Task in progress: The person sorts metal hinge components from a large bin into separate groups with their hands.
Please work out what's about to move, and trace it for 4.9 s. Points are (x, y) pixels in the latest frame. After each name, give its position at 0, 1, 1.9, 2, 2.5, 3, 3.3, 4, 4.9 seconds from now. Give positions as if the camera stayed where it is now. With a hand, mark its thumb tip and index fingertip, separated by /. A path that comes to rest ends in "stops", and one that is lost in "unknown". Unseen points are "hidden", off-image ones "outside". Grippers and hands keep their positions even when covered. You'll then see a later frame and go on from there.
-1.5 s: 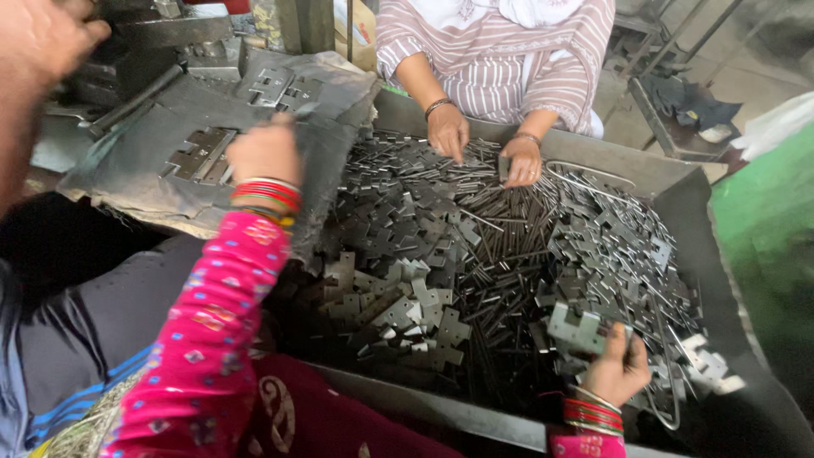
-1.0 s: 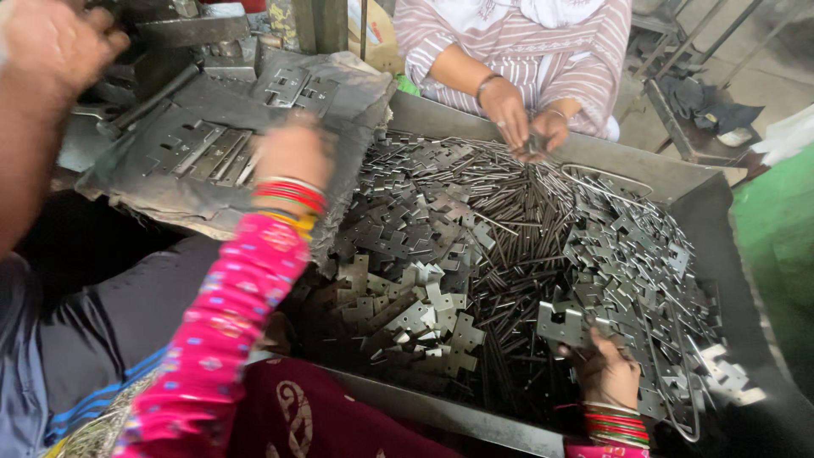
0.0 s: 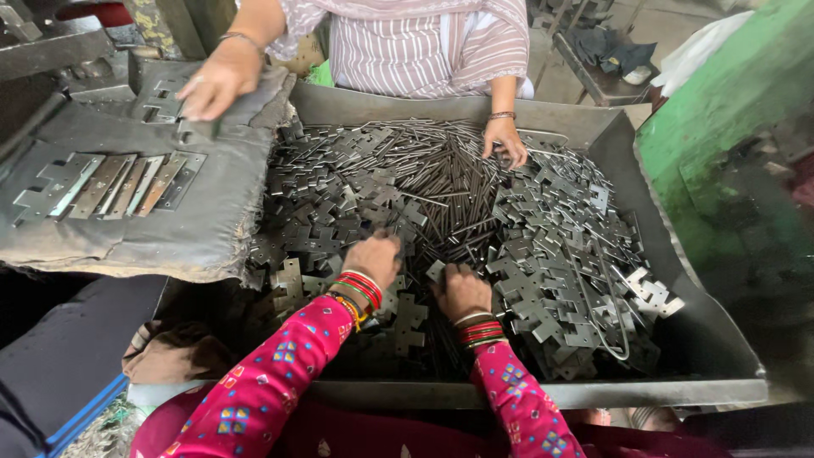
notched steel hinge leaf: (438, 271) (530, 288) (513, 316) (515, 319) (478, 292) (434, 249) (274, 156) (224, 187) (224, 187)
notched steel hinge leaf: (388, 237) (388, 226) (461, 311) (450, 291) (453, 278) (424, 244) (266, 156) (205, 182) (205, 182)
notched steel hinge leaf: hidden hidden hidden hidden hidden (518, 284) (505, 292) (544, 290) (557, 306)
notched steel hinge leaf: hidden hidden hidden hidden hidden hidden hidden (389, 286) (437, 297)
left hand: (395, 264)/(387, 247) (397, 244)/(396, 236) (454, 318)/(450, 298) (453, 285)/(445, 273) (443, 291)/(442, 272) (411, 266)/(418, 238) (281, 175)/(281, 164) (415, 308)/(409, 305) (431, 284)/(436, 263)
right hand: (434, 288)/(451, 276) (519, 284)/(518, 281) (520, 293)/(518, 289) (518, 294)/(515, 289) (478, 298)/(482, 289) (508, 297)/(540, 286) (518, 281)/(532, 288) (578, 285)/(559, 284) (533, 299)/(530, 299)

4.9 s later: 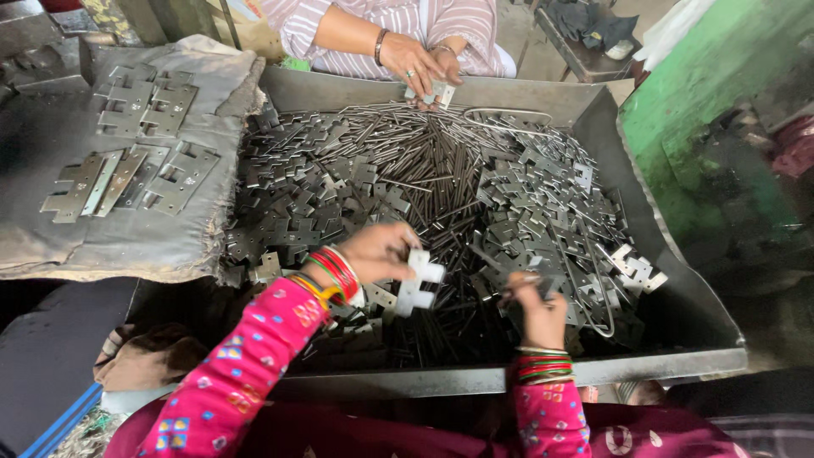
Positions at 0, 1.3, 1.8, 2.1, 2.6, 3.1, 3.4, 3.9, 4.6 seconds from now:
notched steel hinge leaf: (541, 285) (221, 122) (51, 140) (128, 167) hidden hidden hidden hidden hidden
notched steel hinge leaf: (418, 282) (199, 124) (37, 138) (114, 166) hidden hidden hidden hidden hidden
notched steel hinge leaf: hidden (531, 260) (480, 285) (498, 271) (462, 278) (448, 285) (435, 286) (506, 276) (471, 284)
notched steel hinge leaf: hidden hidden hidden hidden (383, 249) (406, 225) (382, 204) (392, 220) (424, 263)
left hand: (412, 269)/(417, 248) (238, 151)/(240, 137) (47, 153)/(27, 148) (320, 184)/(304, 180) (396, 285)/(395, 285) (391, 228)/(391, 226) (368, 192)/(377, 191) (391, 216)/(396, 215) (416, 271)/(416, 250)
right hand: (517, 279)/(514, 280) (517, 255)/(524, 254) (504, 263)/(500, 259) (525, 259)/(511, 256) (445, 285)/(453, 274) (433, 298)/(440, 295) (428, 299)/(439, 286) (483, 275)/(490, 275) (460, 282)/(472, 277)

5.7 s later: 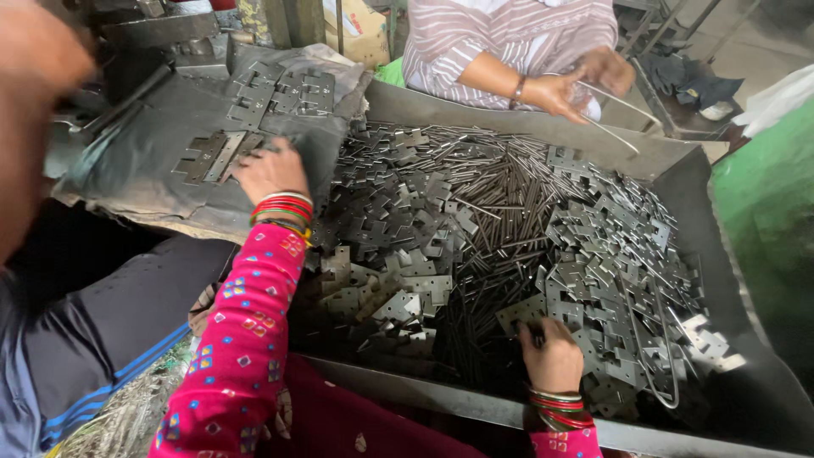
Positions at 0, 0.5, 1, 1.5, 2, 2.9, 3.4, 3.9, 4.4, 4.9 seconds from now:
notched steel hinge leaf: (261, 155) (282, 169) (282, 169) (282, 169) hidden hidden hidden hidden hidden hidden
notched steel hinge leaf: (249, 153) (266, 162) (266, 162) (266, 162) hidden hidden hidden hidden hidden hidden
notched steel hinge leaf: hidden (601, 341) (537, 309) (593, 318) (517, 300) (295, 164) (295, 164) (295, 164) (295, 164) hidden
notched steel hinge leaf: hidden hidden (427, 248) (475, 242) (507, 296) (278, 159) (278, 159) (278, 159) (278, 159) hidden
notched steel hinge leaf: hidden hidden hidden hidden hidden (523, 314) (591, 333) (555, 333) (635, 352) (511, 314)
notched steel hinge leaf: hidden hidden hidden hidden hidden hidden hidden (454, 250) (477, 227) (499, 308)
left hand: (286, 150)/(272, 134) (437, 273)/(436, 274) (438, 274)/(441, 263) (470, 243)/(468, 236) (504, 322)/(500, 297) (362, 163)/(354, 138) (445, 298)/(444, 288) (459, 281)/(465, 259) (450, 233)/(460, 213) (498, 333)/(495, 305)
right hand: (524, 325)/(536, 324) (646, 332)/(614, 325) (519, 323)/(515, 320) (567, 320)/(561, 318) (517, 312)/(504, 302) (506, 327)/(521, 314) (644, 330)/(624, 324) (539, 327)/(544, 327) (613, 333)/(602, 335) (519, 322)/(510, 313)

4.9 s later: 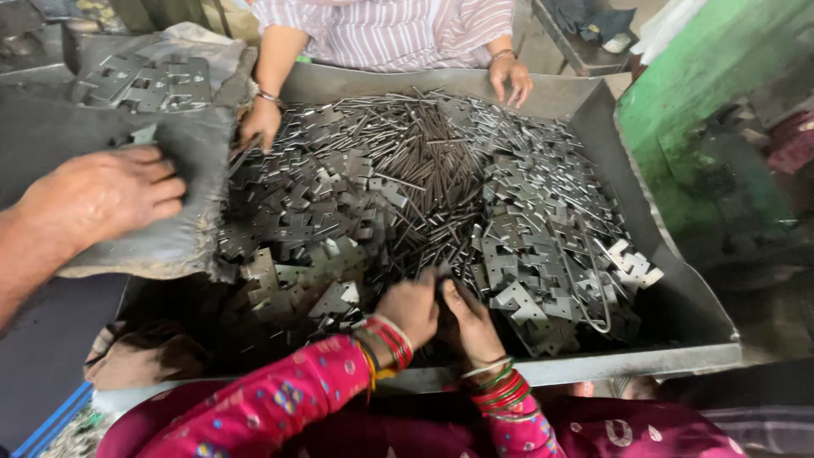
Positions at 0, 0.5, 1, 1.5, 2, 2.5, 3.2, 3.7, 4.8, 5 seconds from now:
notched steel hinge leaf: (445, 280) (172, 136) (167, 167) hidden hidden hidden hidden hidden hidden hidden
notched steel hinge leaf: (432, 276) (154, 141) (143, 165) hidden hidden hidden hidden hidden hidden hidden
notched steel hinge leaf: hidden hidden (532, 277) (535, 295) (418, 304) (458, 306) (171, 127) (153, 168) stops
notched steel hinge leaf: hidden hidden hidden (347, 223) (386, 200) (420, 258) (153, 132) (129, 169) stops
notched steel hinge leaf: hidden hidden hidden hidden hidden hidden (508, 265) (480, 281) (434, 279) (488, 268)
left hand: (435, 301)/(429, 274) (179, 145)/(169, 130) (371, 241)/(374, 236) (366, 241)/(362, 221) (400, 206)/(398, 184) (421, 232)/(421, 241) (186, 143)/(177, 129) (366, 213)/(365, 210) (387, 237)/(379, 221) (373, 258)/(371, 225)
right hand: (452, 286)/(445, 278) (494, 289)/(501, 271) (523, 277)/(519, 265) (526, 284)/(512, 270) (415, 316)/(423, 308) (478, 277)/(453, 275) (495, 273)/(522, 267) (490, 277)/(498, 265) (422, 290)/(426, 279) (464, 267)/(463, 266)

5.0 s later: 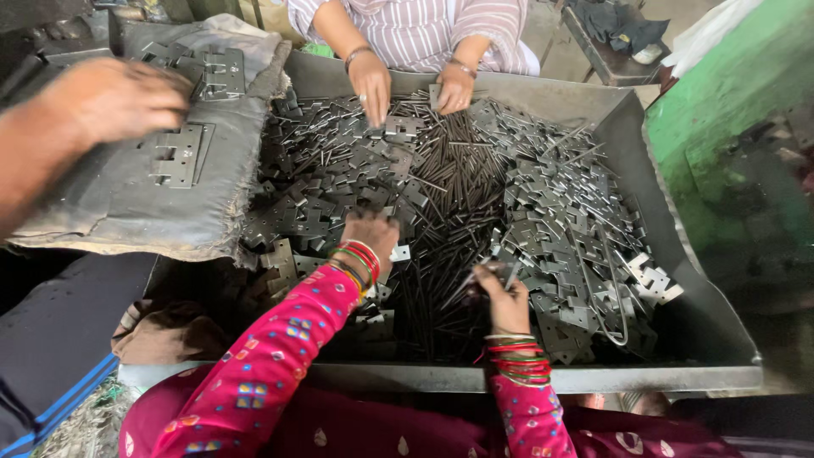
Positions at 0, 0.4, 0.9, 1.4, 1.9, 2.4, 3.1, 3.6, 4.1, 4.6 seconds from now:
notched steel hinge leaf: (504, 274) (508, 295) (499, 296) (500, 302) (502, 300) (491, 282) (153, 122) (186, 164) stops
notched steel hinge leaf: hidden hidden (452, 238) (472, 308) (450, 242) (466, 261) (137, 122) (163, 163) stops
steel hinge pin: (460, 289) (487, 291) hidden hidden hidden hidden hidden hidden hidden hidden
notched steel hinge leaf: hidden hidden hidden hidden hidden hidden (531, 282) (541, 282) (484, 291) (432, 300)
left hand: (389, 258)/(388, 225) (384, 229)/(383, 230) (440, 243)/(440, 236) (469, 306)/(457, 270) (431, 233)/(442, 229) (449, 274)/(448, 259) (135, 132)/(134, 127) (366, 183)/(353, 178) (373, 239)/(372, 239) (406, 193)/(406, 202)
right hand: (480, 271)/(479, 270) (515, 270)/(509, 270) (512, 276)/(500, 272) (504, 278)/(490, 272) (515, 274)/(506, 267) (488, 285)/(488, 275) (556, 269)/(554, 274) (575, 275)/(555, 270) (467, 294)/(467, 286) (433, 312)/(438, 295)

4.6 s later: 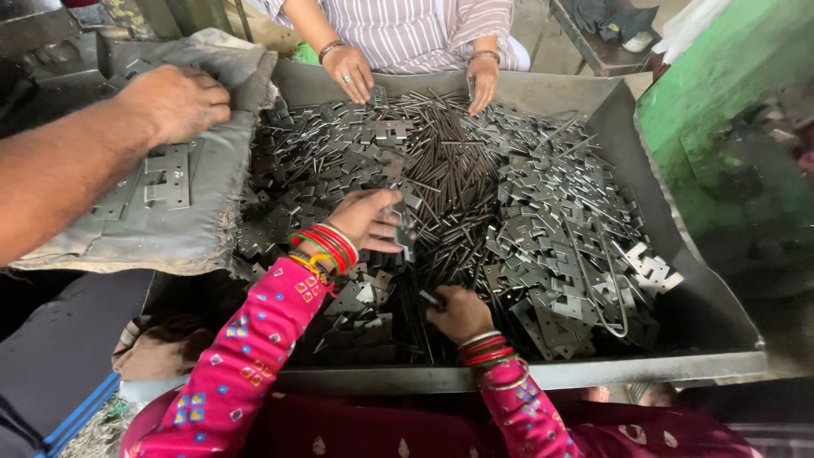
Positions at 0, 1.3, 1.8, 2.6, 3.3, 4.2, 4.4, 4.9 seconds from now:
notched steel hinge leaf: (431, 299) (117, 140) (173, 179) hidden hidden hidden hidden hidden
notched steel hinge leaf: (402, 226) (99, 140) (145, 180) hidden hidden hidden hidden hidden
notched steel hinge leaf: hidden hidden hidden (521, 298) (452, 310) (470, 283) (435, 250) (414, 223)
notched steel hinge leaf: hidden hidden hidden hidden (390, 261) (444, 265) (421, 267) (396, 225)
left hand: (397, 193)/(399, 203) (104, 143)/(99, 140) (331, 183)/(316, 178) (364, 291)/(362, 279) (383, 251)/(380, 243) (431, 282)/(426, 272) (421, 266)/(420, 258) (390, 242)/(390, 227)
right hand: (432, 311)/(437, 294) (513, 289)/(526, 279) (533, 293)/(538, 282) (510, 286)/(489, 280) (452, 320)/(454, 305) (464, 288)/(469, 266) (533, 283)/(557, 270) (542, 287)/(550, 278)

